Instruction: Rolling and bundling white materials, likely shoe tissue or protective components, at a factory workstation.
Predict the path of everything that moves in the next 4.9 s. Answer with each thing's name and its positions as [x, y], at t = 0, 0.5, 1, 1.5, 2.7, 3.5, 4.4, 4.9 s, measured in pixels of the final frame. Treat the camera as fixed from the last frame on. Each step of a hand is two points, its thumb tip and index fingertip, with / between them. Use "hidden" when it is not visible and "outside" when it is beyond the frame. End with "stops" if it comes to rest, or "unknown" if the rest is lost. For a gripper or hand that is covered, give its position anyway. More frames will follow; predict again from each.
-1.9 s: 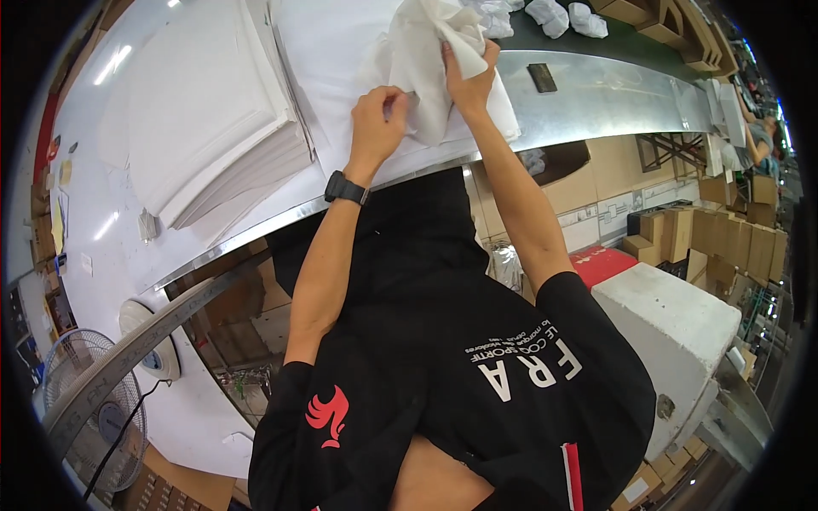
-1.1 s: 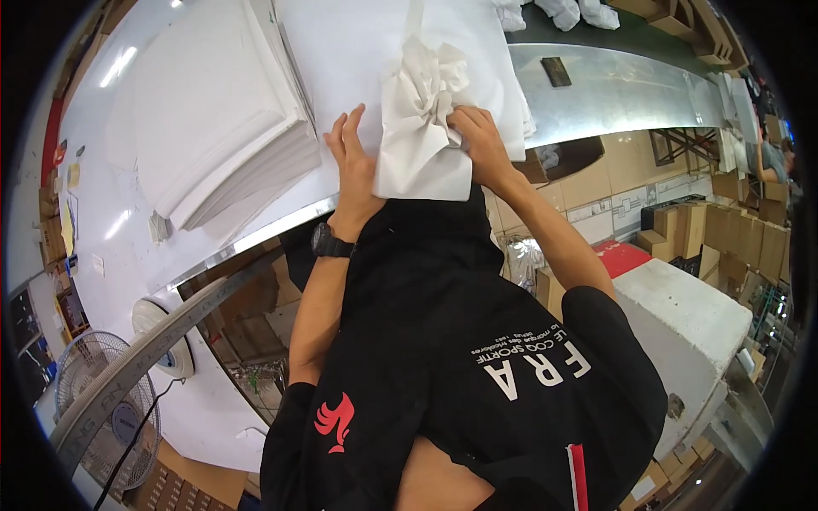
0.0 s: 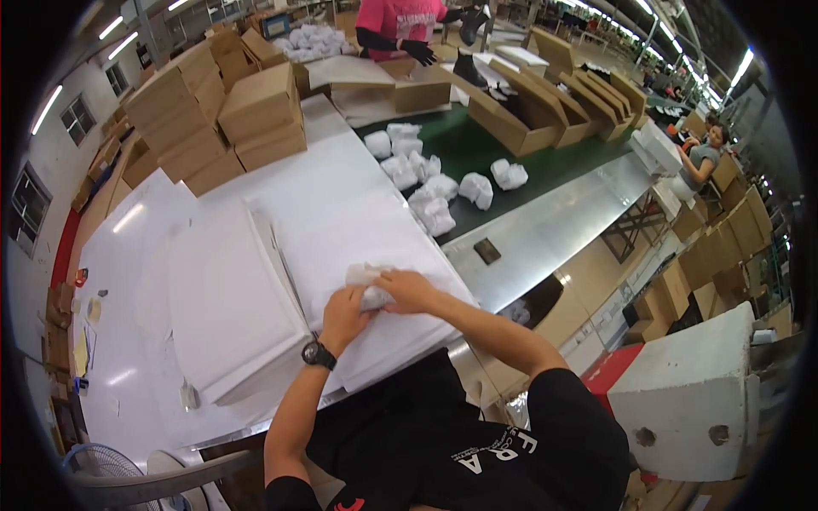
white tissue wrapper: [373, 293] [383, 288] [368, 276] [357, 272] [384, 334] [392, 257] [481, 187] [481, 187]
off-white stuffing paper: [227, 296] [227, 296] [227, 296] [227, 296] [227, 296] [227, 296] [188, 282] [204, 281]
left hand: [373, 313]/[366, 288] [375, 308]/[366, 290] [357, 283]/[347, 273] [359, 297]/[337, 272] [354, 282]/[385, 297] [331, 301]/[317, 286] [128, 266]/[125, 262] [236, 290]/[229, 283]
right hand: [387, 308]/[376, 285] [376, 295]/[392, 276] [369, 277]/[381, 264] [366, 271]/[382, 257] [382, 303]/[367, 292] [396, 275]/[406, 247] [381, 280]/[386, 265] [398, 280]/[402, 267]

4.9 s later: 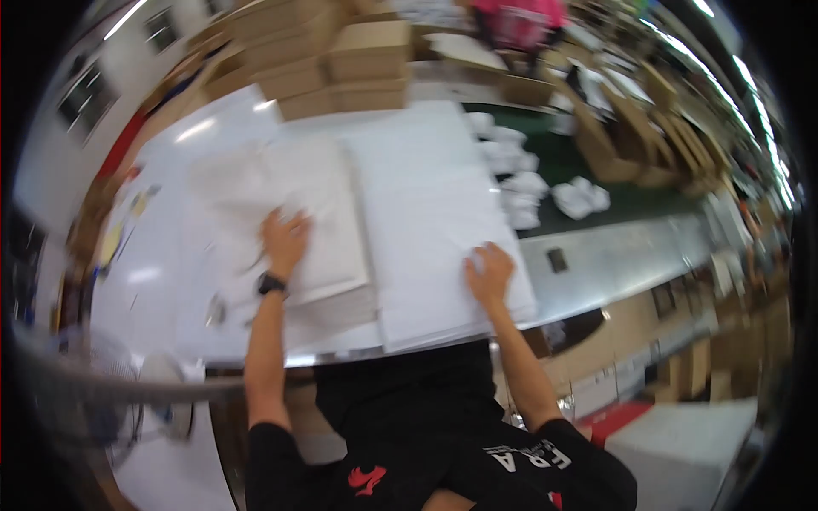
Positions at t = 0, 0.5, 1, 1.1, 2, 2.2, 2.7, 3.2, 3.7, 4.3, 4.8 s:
off-white stuffing paper: [275, 204] [373, 206] [427, 259] [479, 229] [486, 237] [499, 232] [495, 251] [498, 261] [454, 293] hidden hidden
white tissue wrapper: [435, 255] [435, 255] [435, 255] [435, 255] [435, 255] [435, 255] [435, 255] [425, 275] [451, 255] [460, 284] [455, 298]
left hand: [305, 223]/[298, 214] [312, 213]/[308, 238] [391, 264]/[387, 254] [419, 268]/[418, 260] [451, 285]/[447, 270] [469, 342]/[472, 289] [447, 337]/[455, 304] [445, 347]/[455, 330] [449, 332]/[448, 328] [456, 273]/[461, 256] [441, 317]/[448, 293]
right hand: [468, 263]/[476, 252] [436, 248]/[448, 216] [443, 255]/[453, 224] [472, 235]/[487, 213] [475, 255]/[500, 236] [486, 247]/[516, 235] [489, 262]/[513, 242] [488, 280]/[519, 262] [468, 321]/[465, 292] [458, 306]/[462, 285] [463, 318]/[466, 293]

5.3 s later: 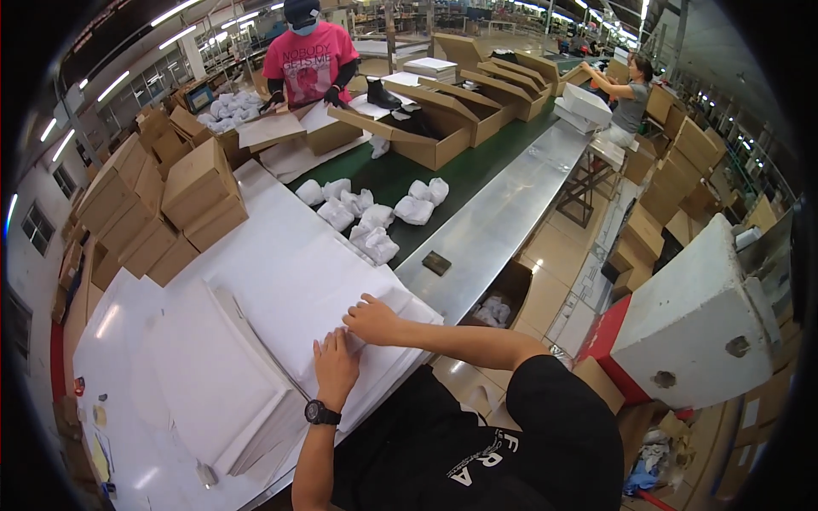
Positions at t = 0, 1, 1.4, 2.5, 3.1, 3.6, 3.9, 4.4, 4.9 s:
white tissue wrapper: [351, 332] [325, 331] [336, 339] [328, 399] [346, 388] [346, 223] [398, 170] stops
off-white stuffing paper: [215, 377] [215, 377] [215, 377] [215, 377] [215, 377] [215, 377] [210, 376] [198, 379] [189, 360]
left hand: [354, 349]/[341, 332] [329, 332]/[309, 317] [311, 346]/[276, 343] [270, 373]/[307, 395] [300, 366]/[337, 368] [274, 348]/[253, 335] [210, 377]/[196, 372] [149, 376]/[147, 371] [209, 365]/[201, 362]
right hand: [349, 339]/[347, 316] [333, 319]/[349, 295] [345, 340]/[333, 316] [311, 355]/[301, 356] [340, 345]/[336, 327] [348, 247]/[357, 228] [342, 322]/[346, 304] stops

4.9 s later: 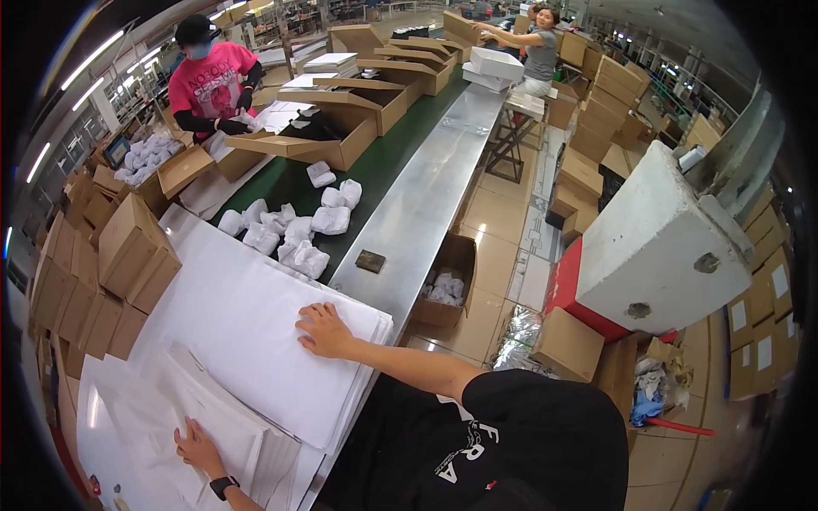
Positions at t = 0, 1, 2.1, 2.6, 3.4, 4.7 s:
off-white stuffing paper: [173, 422] [279, 418] [315, 321] [306, 387] hidden hidden
white tissue wrapper: [281, 345] [281, 345] [281, 345] [280, 359] [274, 388] [308, 352]
left hand: [192, 421]/[184, 420] [291, 413]/[264, 410] [354, 403]/[344, 385] [342, 412]/[329, 400] [303, 364]/[300, 368] [306, 378]/[294, 367]
right hand: [303, 340]/[300, 326] [304, 413]/[270, 385] [325, 336]/[341, 302] [341, 381]/[325, 369] [317, 358]/[300, 341] [310, 366]/[315, 345]

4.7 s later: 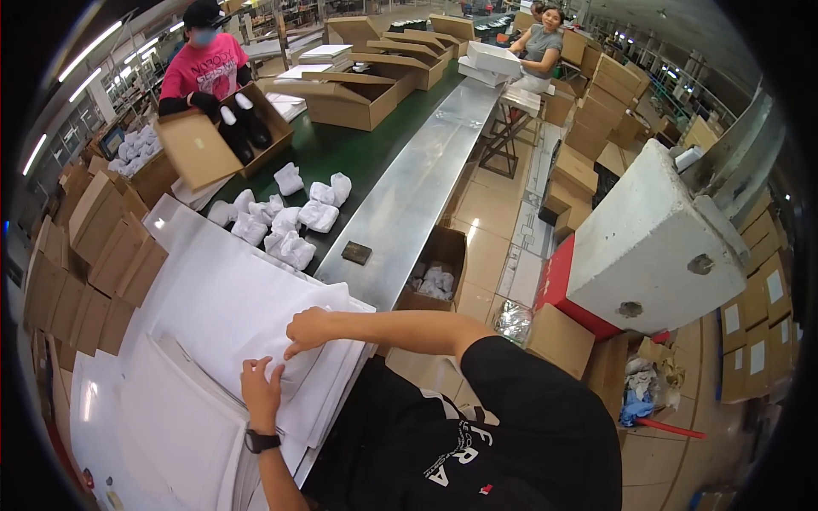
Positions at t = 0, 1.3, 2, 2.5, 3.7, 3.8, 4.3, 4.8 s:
white tissue wrapper: [284, 347] [272, 351] [311, 376] [308, 393] [290, 355] [267, 239] [253, 219] [243, 201]
off-white stuffing paper: [179, 428] [179, 428] [179, 428] [179, 428] [179, 428] [179, 428] [183, 434] [136, 407]
left hand: [289, 374]/[277, 363] [286, 365]/[247, 356] [322, 375]/[294, 370] [252, 396]/[288, 383] [265, 396]/[264, 379] [234, 396]/[212, 387] [182, 425]/[175, 423] [121, 423]/[106, 416]
right hand: [293, 362]/[297, 341] [263, 346]/[272, 325] [310, 340]/[309, 344] [307, 365]/[303, 370] [304, 374]/[282, 344] [272, 272]/[275, 241] [290, 328]/[287, 317] [296, 328]/[293, 319]

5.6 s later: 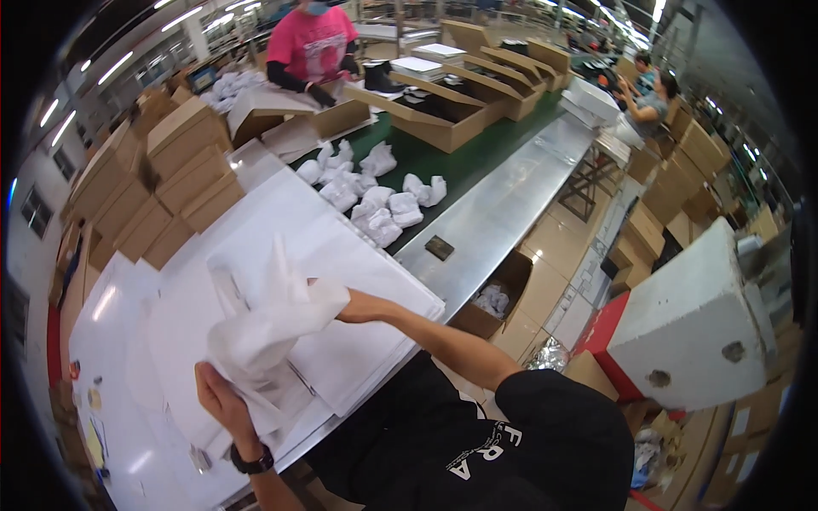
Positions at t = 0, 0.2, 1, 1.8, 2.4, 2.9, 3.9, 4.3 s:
off-white stuffing paper: [262, 335] [275, 367] [352, 291] [349, 349] hidden hidden hidden hidden
white tissue wrapper: [358, 339] [358, 339] [358, 339] [328, 299] [351, 328] [348, 320] [329, 318] [313, 311]
left hand: [214, 363]/[223, 365] [259, 341]/[246, 324] [366, 357]/[348, 340] [373, 381]/[365, 374] [333, 324]/[320, 316] [350, 335]/[330, 325] [330, 329]/[316, 312] [321, 326]/[286, 311]
right hand: [327, 321]/[322, 301] [306, 396]/[284, 353] [364, 288]/[376, 265] [383, 362]/[367, 347] [367, 345]/[352, 320] [360, 329]/[369, 312] [331, 327]/[331, 305] [319, 300]/[329, 285]

